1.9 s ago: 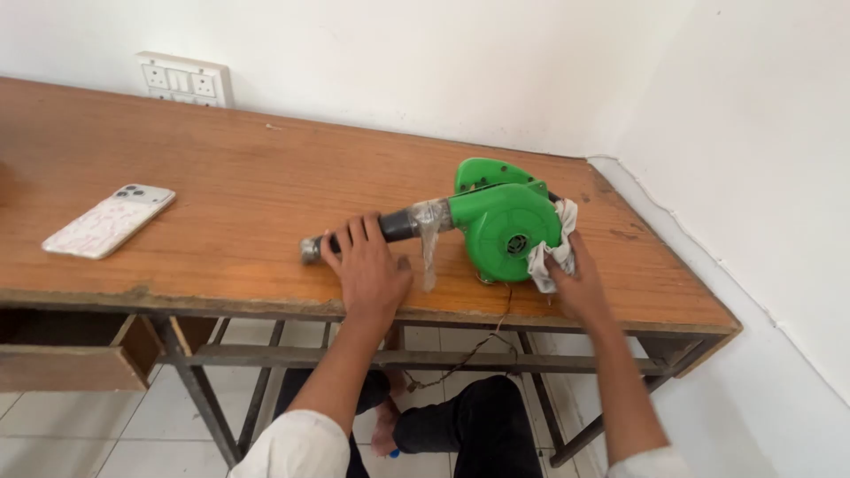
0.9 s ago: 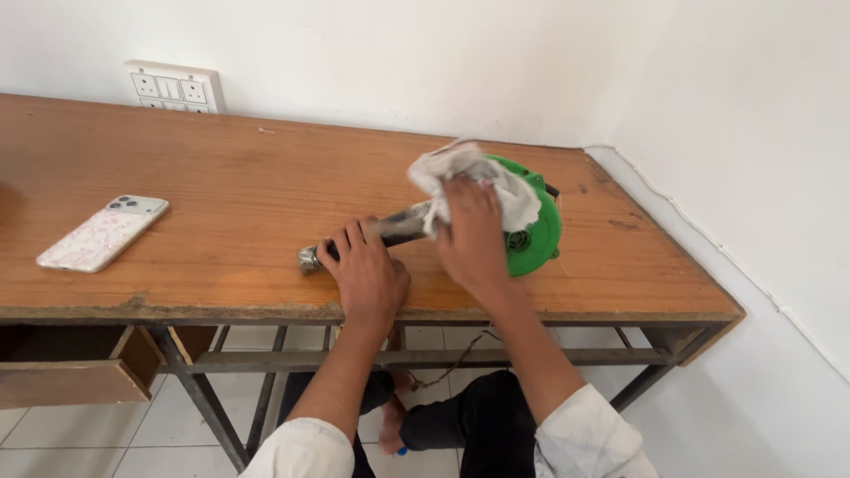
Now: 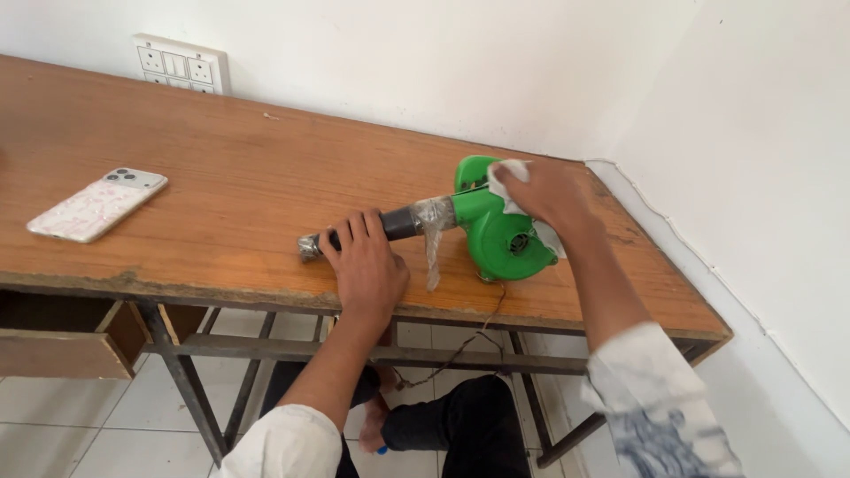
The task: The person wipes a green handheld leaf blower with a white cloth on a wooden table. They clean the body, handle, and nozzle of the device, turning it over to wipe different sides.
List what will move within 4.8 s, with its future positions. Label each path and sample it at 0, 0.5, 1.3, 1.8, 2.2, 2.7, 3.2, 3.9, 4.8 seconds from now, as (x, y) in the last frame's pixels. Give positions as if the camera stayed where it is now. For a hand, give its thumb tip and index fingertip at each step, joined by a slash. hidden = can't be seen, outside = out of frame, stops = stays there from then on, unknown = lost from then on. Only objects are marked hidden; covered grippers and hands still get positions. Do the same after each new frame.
white cloth: (518, 194) (521, 163) (558, 211) (556, 261) (521, 298) (565, 232) (542, 259) (535, 258) (545, 222)
right hand: (509, 158)/(520, 190) (508, 149)/(511, 149) (542, 219)/(555, 194) (514, 274)/(530, 257) (513, 337)/(496, 311) (593, 205)/(585, 194) (546, 243)/(553, 217) (546, 219)/(544, 212) (554, 203)/(547, 195)

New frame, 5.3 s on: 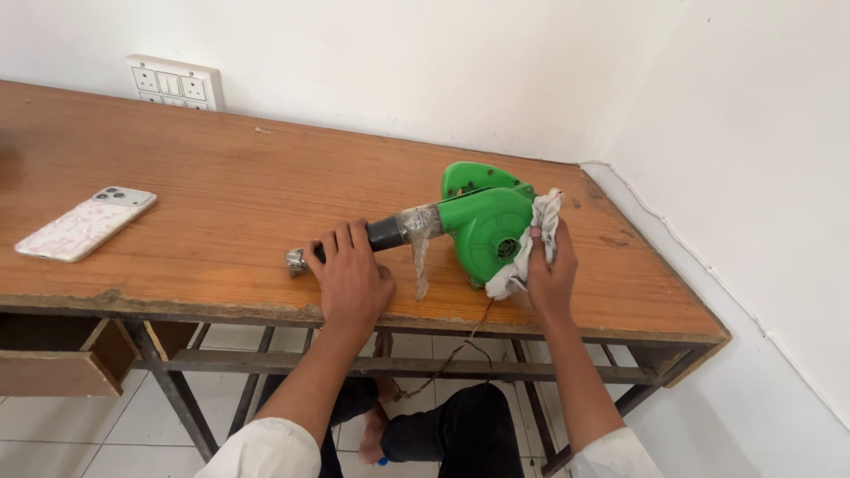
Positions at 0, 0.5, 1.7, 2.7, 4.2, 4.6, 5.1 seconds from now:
green handheld leaf blower: (482, 224) (481, 225) (477, 217) (446, 239) (440, 251) (448, 244) (451, 241)
white cloth: (530, 244) (530, 256) (523, 229) (535, 194) (408, 195) (499, 173) (516, 245)
left hand: (372, 267)/(359, 223) (373, 268)/(360, 225) (376, 268)/(357, 219) (433, 272)/(400, 230) (433, 294)/(404, 252) (434, 298)/(415, 247) (414, 264)/(384, 219)
right hand: (538, 232)/(536, 221) (556, 233)/(542, 221) (538, 205)/(530, 192) (588, 178)/(604, 169) (417, 218)/(406, 195) (496, 180)/(496, 161) (497, 219)/(511, 228)

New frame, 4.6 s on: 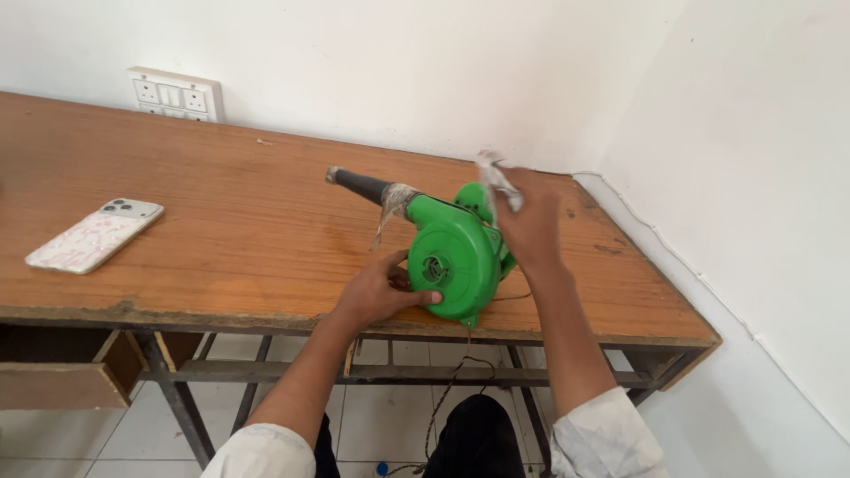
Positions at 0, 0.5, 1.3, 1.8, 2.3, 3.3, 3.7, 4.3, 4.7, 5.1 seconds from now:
white cloth: (498, 181) (514, 250) (488, 290) (481, 292) (476, 291) (556, 344) (552, 370) (559, 390) (614, 393) (588, 429)
left hand: (436, 302)/(416, 253) (415, 269)/(385, 226) (417, 287)/(394, 222) (413, 282)/(387, 218) stops
right hand: (495, 187)/(494, 169) (496, 224)/(509, 234) (470, 279)/(481, 250) (481, 274)/(479, 254) (472, 272)/(472, 256) (591, 315)/(558, 297) (595, 342)/(558, 326) (570, 351)/(577, 345) (648, 364)/(633, 350) (621, 372)/(620, 377)

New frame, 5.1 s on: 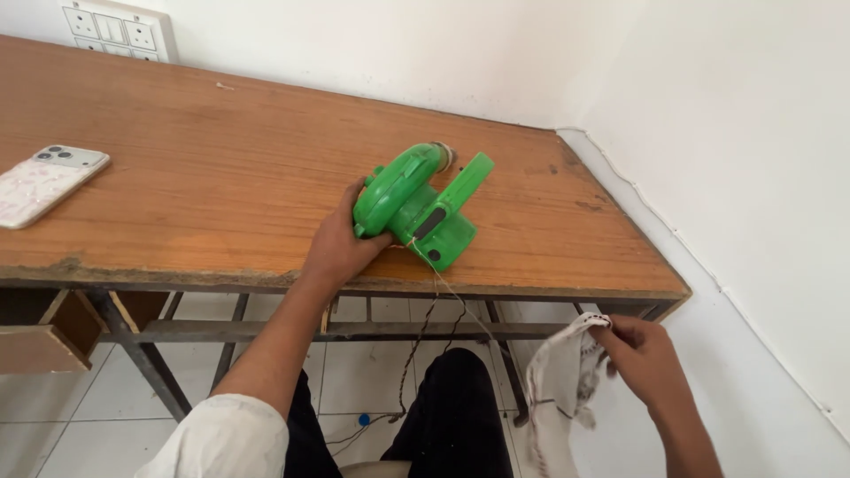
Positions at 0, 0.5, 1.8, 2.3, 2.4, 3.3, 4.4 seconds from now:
white cloth: (563, 380) (596, 326) (452, 271) (443, 263) (440, 259) (448, 246) (446, 262)
right hand: (598, 325)/(596, 330) (654, 309)/(633, 317) (486, 245)/(481, 219) (425, 283)/(466, 214) (428, 264)/(477, 208) (482, 226)/(478, 203) (481, 224)/(474, 208)

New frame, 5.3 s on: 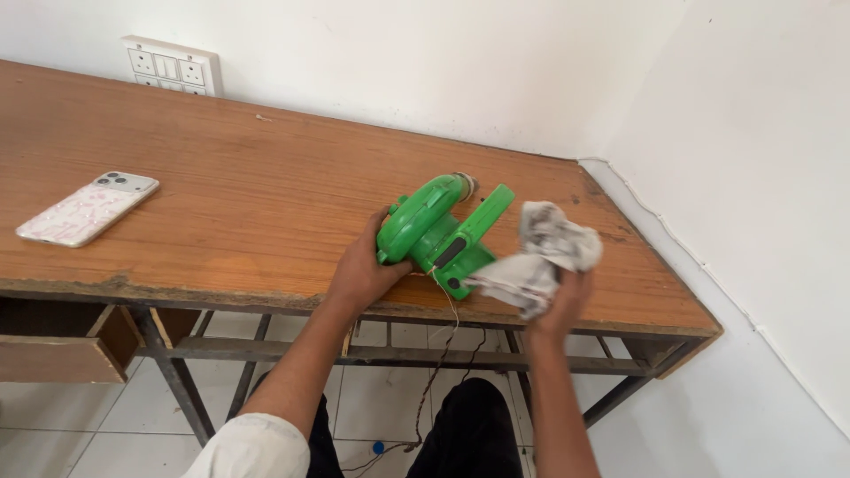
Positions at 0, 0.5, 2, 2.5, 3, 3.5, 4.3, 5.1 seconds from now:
white cloth: (542, 259) (458, 283) (534, 229) (507, 281) (607, 328) (647, 390) (617, 440) (571, 454)
right hand: (572, 261)/(578, 241) (483, 260)/(482, 237) (596, 196)/(568, 191) (528, 287)/(516, 244) (665, 283)/(654, 278) (652, 345)/(657, 329) (635, 381)/(650, 334) (609, 412)/(602, 383)

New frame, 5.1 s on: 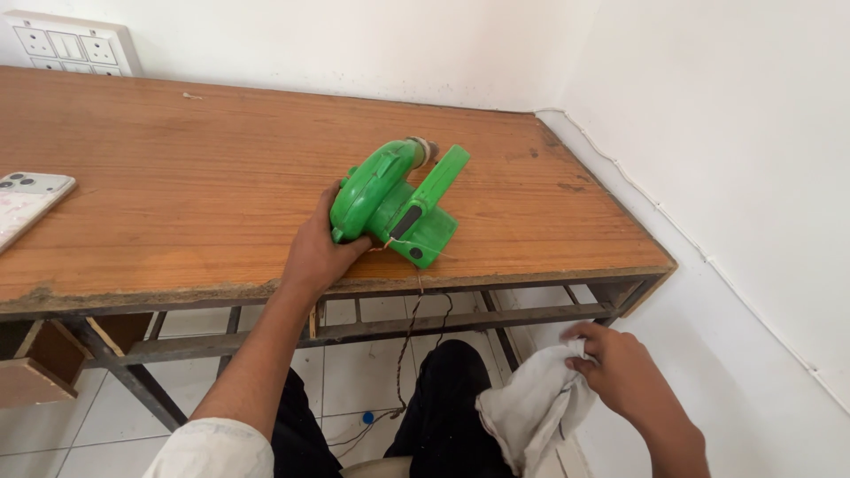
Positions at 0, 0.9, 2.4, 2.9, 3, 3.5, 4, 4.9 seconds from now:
white cloth: (541, 405) (519, 299) (468, 229) (449, 236) (450, 233) (467, 237) (469, 237) (477, 239)
right hand: (573, 361)/(565, 335) (603, 270)/(582, 255) (424, 232)/(424, 215) (454, 215)/(448, 243) (439, 215)/(443, 223) (433, 225)/(433, 207) (447, 224)/(434, 208) (435, 216)/(430, 201)

